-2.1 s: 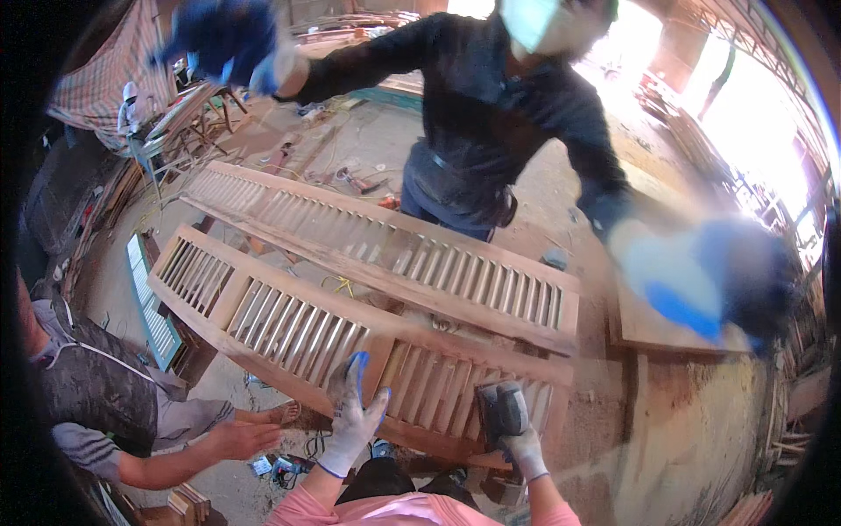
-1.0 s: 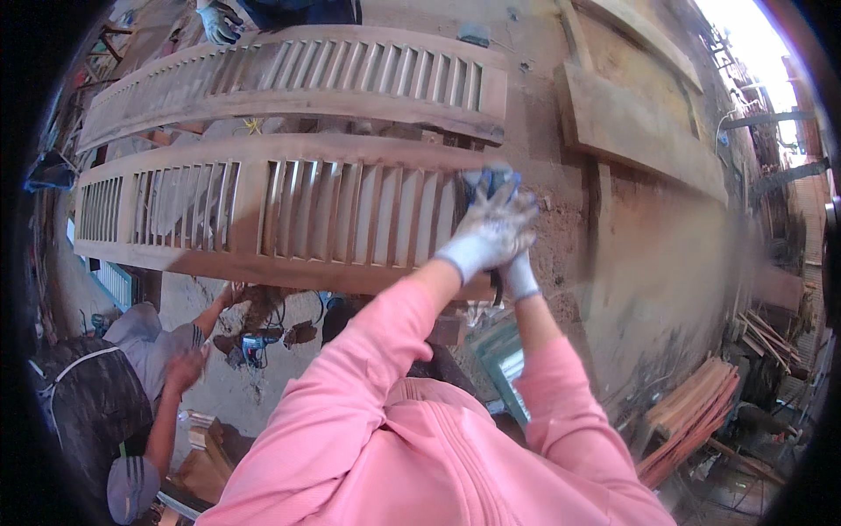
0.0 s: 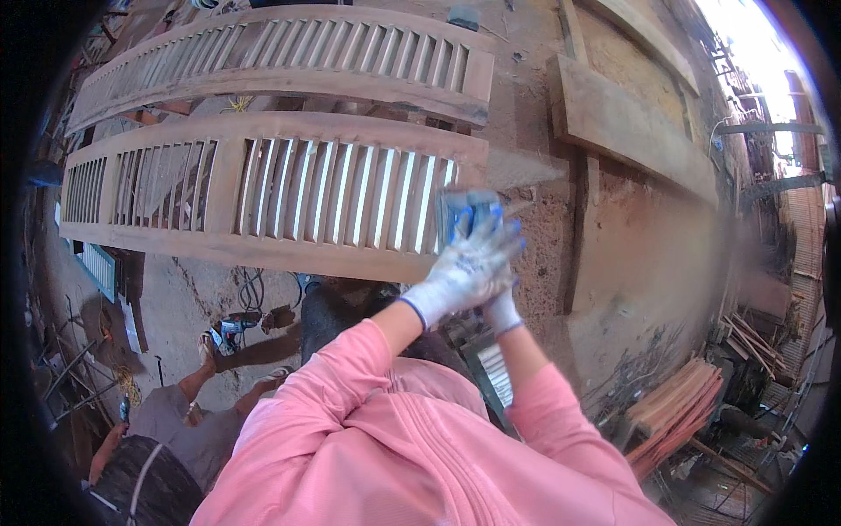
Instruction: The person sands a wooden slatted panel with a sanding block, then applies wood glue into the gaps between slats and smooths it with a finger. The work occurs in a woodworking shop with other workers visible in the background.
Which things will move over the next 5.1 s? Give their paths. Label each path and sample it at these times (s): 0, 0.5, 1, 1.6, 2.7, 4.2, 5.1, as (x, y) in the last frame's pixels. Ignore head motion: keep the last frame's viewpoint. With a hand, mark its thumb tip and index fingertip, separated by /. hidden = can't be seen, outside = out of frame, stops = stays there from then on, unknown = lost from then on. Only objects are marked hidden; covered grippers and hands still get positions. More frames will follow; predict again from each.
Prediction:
blue electric hand sander: (470, 224) (478, 212) (471, 196) hidden (430, 212) hidden (465, 181)
left hand: (508, 281)/(518, 238) (313, 217)/(263, 207) (323, 222)/(268, 212) (340, 232)/(300, 200) (333, 242)/(293, 213) (303, 219)/(270, 211) unknown
right hand: (474, 254)/(476, 239) (471, 244)/(480, 230) (460, 229)/(468, 214) (409, 182)/(408, 168) (442, 228)/(444, 222) (385, 182)/(389, 183) (456, 204)/(458, 203)

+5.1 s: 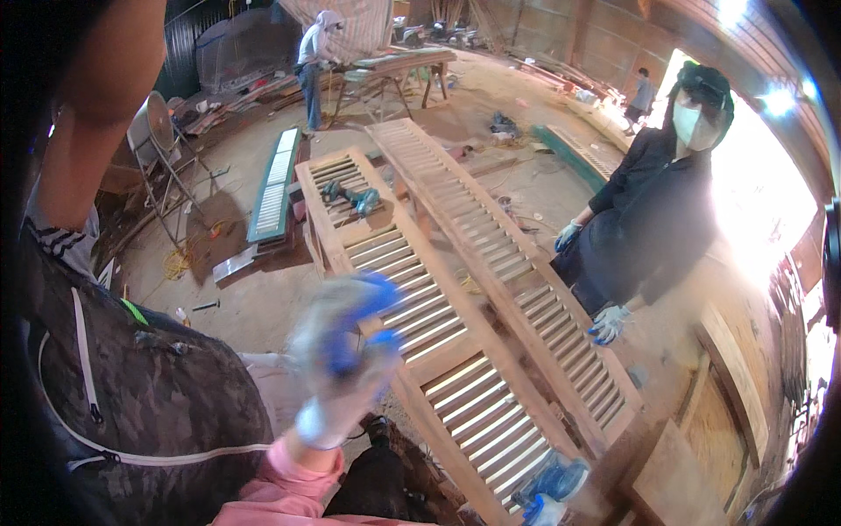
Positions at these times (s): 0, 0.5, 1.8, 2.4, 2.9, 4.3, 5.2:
blue electric hand sander: (555, 479) (551, 480) (550, 485) (544, 478) (584, 484) (551, 496) (561, 483)
left hand: (411, 353)/(401, 311) (300, 323)/(233, 206) (433, 412)/(448, 346) (658, 319)/(653, 260) (577, 517)/(593, 498) (581, 510)/(579, 508) (585, 503)/(586, 499)
right hand: (538, 489)/(538, 489) (536, 493)/(536, 493) (527, 502)/(542, 489) (525, 501)/(531, 497) (556, 497)/(558, 490) (540, 513)/(543, 513) (538, 505)/(549, 499)

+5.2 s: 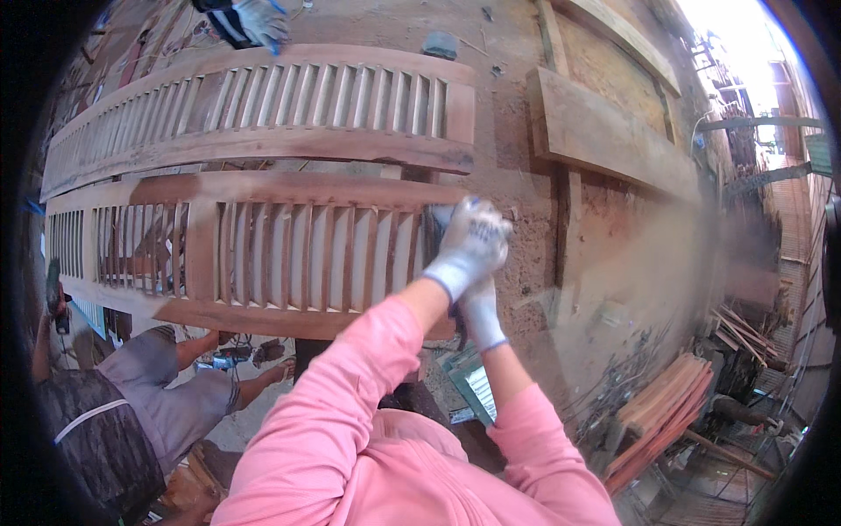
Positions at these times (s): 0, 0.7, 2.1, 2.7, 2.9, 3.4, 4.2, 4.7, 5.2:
blue electric hand sander: (453, 233) (445, 301) (448, 342) (443, 345) (427, 326) (437, 307) (476, 225) (465, 217) (459, 228)
left hand: (502, 245)/(499, 237) (495, 322)/(497, 307) (497, 373)/(500, 358) (493, 373)/(496, 358) (480, 364)/(482, 348) (486, 336)/(486, 323) (519, 239)/(521, 239) (515, 234)/(518, 231) (511, 249)/(516, 236)
right hand: (452, 273)/(461, 253) (439, 342)/(450, 321) (451, 388)/(461, 364) (450, 389)/(460, 362) (442, 382)/(447, 360) (445, 349)/(455, 321) (479, 266)/(488, 253) (466, 264)/(480, 247) (460, 280)/(475, 261)

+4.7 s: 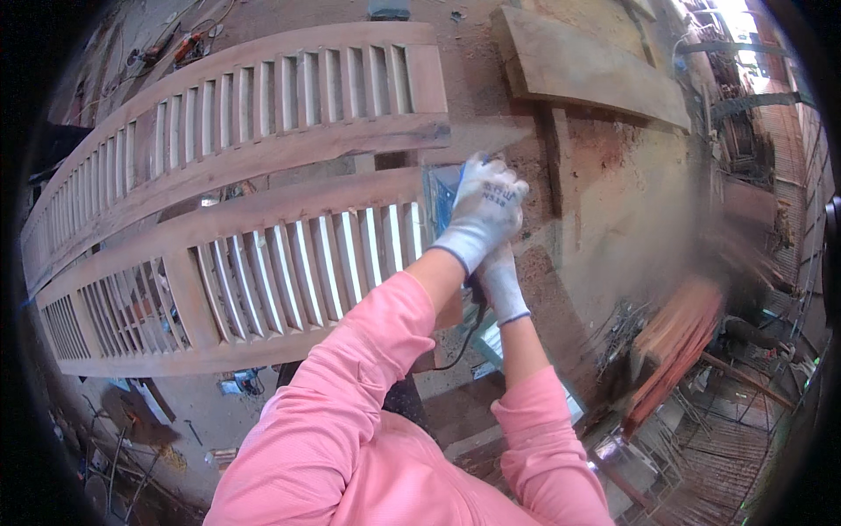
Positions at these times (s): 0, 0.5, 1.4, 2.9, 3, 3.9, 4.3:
blue electric hand sander: (456, 197) (451, 211) (448, 243) (438, 201) (441, 206) (417, 206) (412, 281)
left hand: (513, 211)/(517, 206) (512, 230)/(515, 214) (510, 259)/(512, 238) (510, 211)/(508, 199) (510, 214)/(508, 202) (482, 210)/(476, 196) (468, 316)/(469, 301)
right hand: (465, 246)/(477, 223) (462, 264)/(474, 239) (460, 292)/(473, 259) (448, 246)/(457, 228) (448, 250)/(457, 232) (426, 246)/(427, 229) (417, 335)/(426, 308)

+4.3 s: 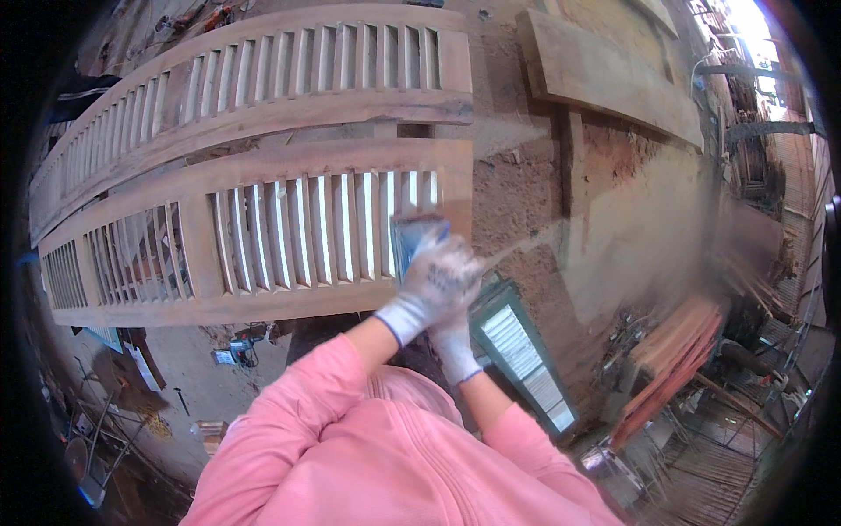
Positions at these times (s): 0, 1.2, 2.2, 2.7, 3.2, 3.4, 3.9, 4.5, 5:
blue electric hand sander: (422, 246) (406, 168) (372, 157) (374, 223) (363, 241) (354, 243) (356, 222) (334, 159) (330, 239)
left hand: (475, 280)/(477, 266) (466, 177)/(466, 165) (428, 157)/(429, 145) (427, 258)/(427, 242) (406, 279)/(411, 262) (400, 286)/(406, 268) (407, 258)/(411, 242) (390, 156)/(392, 141) (371, 279)/(374, 262)
right hand: (421, 303)/(432, 277) (409, 223)/(418, 205) (379, 196)/(388, 182) (379, 289)/(389, 260) (368, 306)/(376, 277) (362, 311)/(380, 277) (359, 287)/(373, 253) (342, 202)/(351, 190) (345, 313)/(359, 284)

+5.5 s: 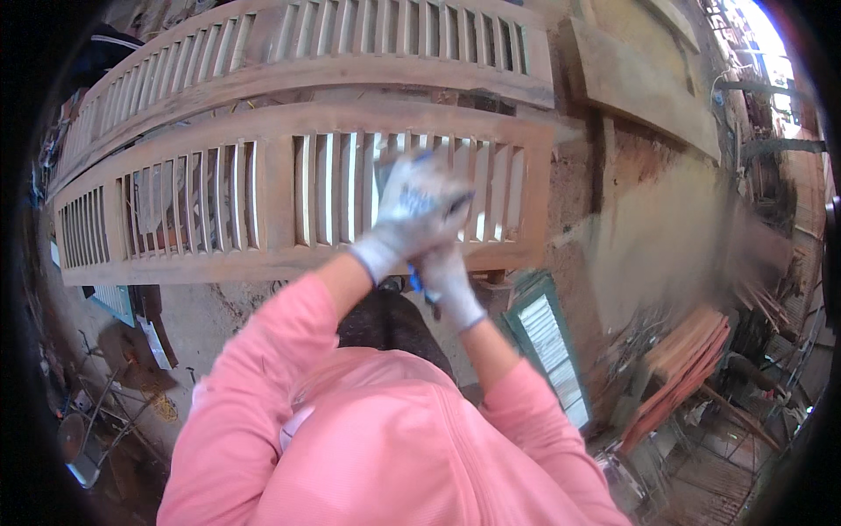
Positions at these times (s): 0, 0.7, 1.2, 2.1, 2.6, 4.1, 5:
blue electric hand sander: (409, 187) (399, 128) (379, 241) (383, 236) (369, 145) (322, 141) (299, 112)
left hand: (466, 208)/(467, 192) (450, 117)/(451, 105) (426, 292)/(433, 275) (433, 288)/(439, 270) (414, 133)/(414, 120) (345, 121)/(345, 96) (308, 135)/(314, 87)
right hand: (408, 244)/(414, 230) (393, 161)/(401, 155) (381, 314)/(394, 284) (387, 314)/(403, 284) (362, 181)/(372, 169) (320, 163)/(347, 133) (327, 119)/(325, 102)

